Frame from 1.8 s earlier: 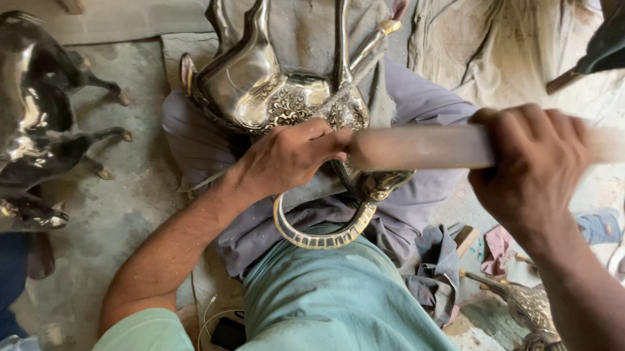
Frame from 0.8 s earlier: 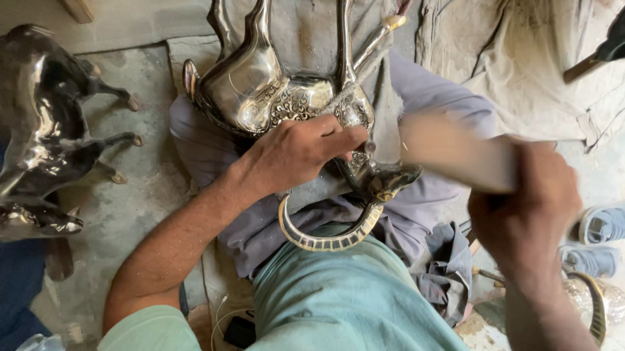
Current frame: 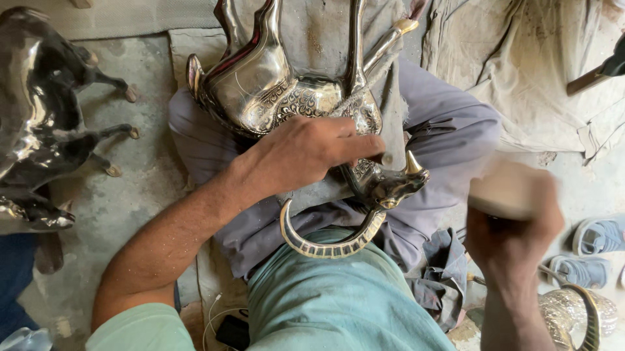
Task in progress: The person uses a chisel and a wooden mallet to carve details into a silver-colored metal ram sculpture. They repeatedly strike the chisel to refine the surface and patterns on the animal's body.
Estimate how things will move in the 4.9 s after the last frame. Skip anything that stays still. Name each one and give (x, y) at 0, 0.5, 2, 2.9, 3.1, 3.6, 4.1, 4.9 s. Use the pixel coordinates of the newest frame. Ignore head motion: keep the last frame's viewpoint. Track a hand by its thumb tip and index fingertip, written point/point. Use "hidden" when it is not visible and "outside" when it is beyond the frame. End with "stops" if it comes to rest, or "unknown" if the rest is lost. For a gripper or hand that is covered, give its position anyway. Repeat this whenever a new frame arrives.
flat wooden mallet: (506, 190) (500, 179) outside outside outside (439, 66) (420, 103) (374, 42)
slim metal chisel: (377, 156) (218, 153) (177, 124) (203, 87) (222, 75) (311, 65) (254, 89) (169, 124)
left hand: (349, 150)/(379, 143) (247, 153)/(230, 141) (199, 109)/(172, 113) (229, 91)/(209, 82) (247, 87)/(225, 83) (272, 73)/(305, 57) (295, 77)/(322, 63) (203, 121)/(174, 114)
right hand: (478, 186)/(494, 169) (454, 195)/(472, 187) outside outside outside (423, 93)/(439, 56) (429, 112)/(452, 85) (405, 54)/(407, 14)

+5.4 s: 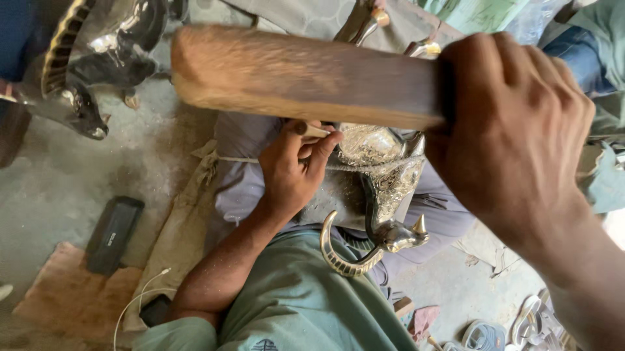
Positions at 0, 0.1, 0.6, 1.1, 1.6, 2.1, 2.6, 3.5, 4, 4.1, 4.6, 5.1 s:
flat wooden mallet: (361, 86) (382, 91) (364, 98) (357, 112) (342, 108) (318, 99) (360, 112) (346, 117) (342, 131) (368, 123) (360, 137) (391, 83)
left hand: (334, 136)/(323, 129) (336, 139)/(326, 131) (335, 144)/(327, 132) (336, 144)/(329, 134) (333, 143)/(321, 126) (330, 141)/(316, 129) (334, 147)/(318, 138) (331, 149)/(321, 137) (332, 157)/(327, 140) (333, 159)/(328, 145) (328, 156)/(318, 143) (350, 143)/(339, 121)
right hand: (464, 85)/(476, 81) (436, 81)/(439, 71) (434, 96)/(436, 80) (405, 87)/(415, 82) (411, 83)/(424, 84) (407, 116)/(381, 44) (406, 95)/(398, 84) (408, 92)/(414, 88) (421, 116)/(433, 116) (425, 107)/(419, 102) (415, 131)/(398, 113) (422, 105)/(428, 73)

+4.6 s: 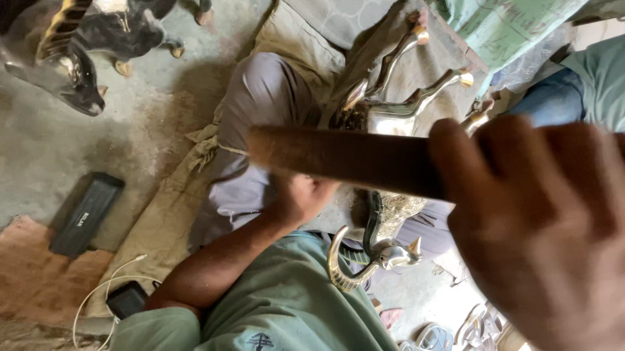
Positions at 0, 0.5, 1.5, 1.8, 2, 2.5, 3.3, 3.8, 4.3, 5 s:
flat wooden mallet: (400, 166) (437, 116) (407, 142) (415, 149) (411, 144) (357, 97) (386, 127) (365, 101) (405, 131) (356, 105)
left hand: (341, 170)/(333, 155) (369, 162)/(362, 138) (348, 162)/(345, 141) (343, 163)/(340, 142) (345, 159)/(345, 144) (364, 158)/(357, 141) (359, 159)/(349, 141) (356, 157)/(352, 142) (355, 161)/(347, 144) (348, 149)/(342, 139)
right hand: (458, 169)/(449, 151) (463, 142)/(479, 114) (467, 135)/(484, 124) (463, 142)/(479, 137) (450, 118)/(474, 118) (462, 124)/(478, 81) (461, 138)/(477, 131) (462, 105)/(465, 100) (457, 121)/(469, 111) (444, 122)/(430, 81)

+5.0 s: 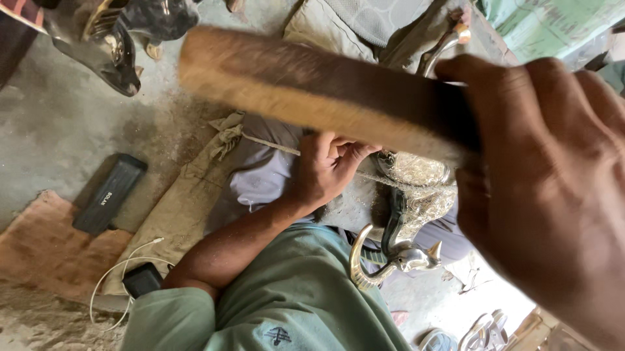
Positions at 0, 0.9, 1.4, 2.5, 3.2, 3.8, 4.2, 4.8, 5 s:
flat wooden mallet: (381, 105) (373, 108) (402, 121) (372, 120) (361, 230) (456, 230) (523, 288) (483, 279) (487, 269)
slim metal chisel: hidden hidden hidden hidden (360, 133) (417, 20) (389, 57) outside (419, 28)
engraved silver ram sculpture: (412, 172) (412, 172) (412, 172) (412, 172) (432, 121) (441, 132) (466, 137) (434, 136) (444, 145)
thin grey rope: (376, 179) (376, 179) (376, 179) (376, 179) (443, 159) (519, 91) (526, 106) stops
left hand: (368, 148)/(363, 137) (364, 150)/(361, 133) (368, 150)/(366, 138) (365, 144)/(360, 132) (362, 149)/(356, 138) (409, 43)/(408, 30) (396, 70)/(385, 57) (423, 21)/(398, 17) (422, 54)/(399, 42)
right hand: (476, 126)/(464, 82) (474, 122)/(488, 112) (480, 123)/(486, 106) (452, 85)/(476, 85) (360, 292)/(380, 250) (398, 271)/(421, 256) (444, 248)/(459, 248) (426, 273)/(437, 263) (425, 266)/(430, 260)

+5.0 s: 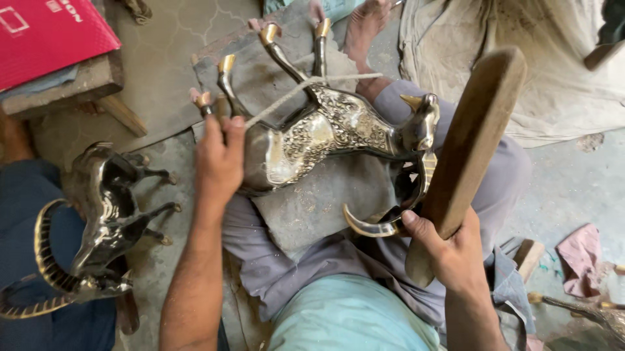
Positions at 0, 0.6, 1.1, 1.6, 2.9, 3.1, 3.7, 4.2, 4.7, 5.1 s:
flat wooden mallet: (467, 161) (463, 129) (520, 218) (536, 225) (620, 275) (493, 195) (464, 138) (476, 192) (464, 175) (446, 210)
slim metal chisel: (224, 112) (363, 249) (399, 222) (422, 198) (424, 193) (433, 191) (428, 203) (371, 244) (308, 195) (289, 210)
engraved silver ram sculpture: (322, 129) (308, 113) (303, 120) (298, 118) (298, 122) (304, 125) (312, 118) (328, 121) (312, 123) (306, 132)
wooden support stick: hidden hidden hidden hidden (480, 235) (321, 203) (316, 177) (304, 183) (308, 184) (326, 162)
left hand: (238, 119)/(230, 124) (389, 246)/(349, 207) (410, 206)/(385, 192) (398, 171)/(384, 182) (411, 193)/(391, 184) (413, 191)/(395, 182) (403, 196)/(396, 193) (376, 230)/(352, 230) (313, 198)/(297, 198) (308, 181)/(308, 185)
right hand: (406, 215)/(416, 203) (411, 197)/(424, 176) (490, 237)/(520, 235) (502, 229)/(537, 242) (577, 246)/(571, 236) (450, 194)/(441, 190) (406, 195)/(410, 193) (422, 227)/(427, 217) (424, 234)/(411, 212) (409, 260)/(404, 229)

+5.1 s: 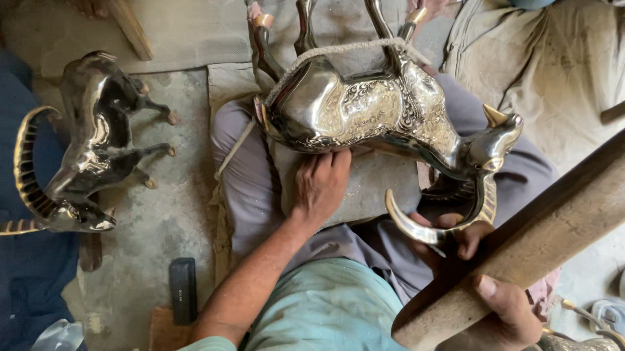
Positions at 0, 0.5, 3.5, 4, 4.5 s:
flat wooden mallet: (532, 234) (549, 238) hidden hidden (518, 96)
slim metal chisel: (319, 186) (287, 202) hidden (341, 86) (339, 87)
engraved silver ram sculpture: (373, 107) (372, 47) stops
wooden support stick: (371, 146) (376, 96) stops
left hand: (342, 161)/(341, 165) (305, 193)/(295, 183) (336, 80)/(343, 80) (338, 93)/(340, 74) (329, 86)/(342, 73)
right hand: (478, 278)/(462, 241) (500, 253)/(504, 224) unknown

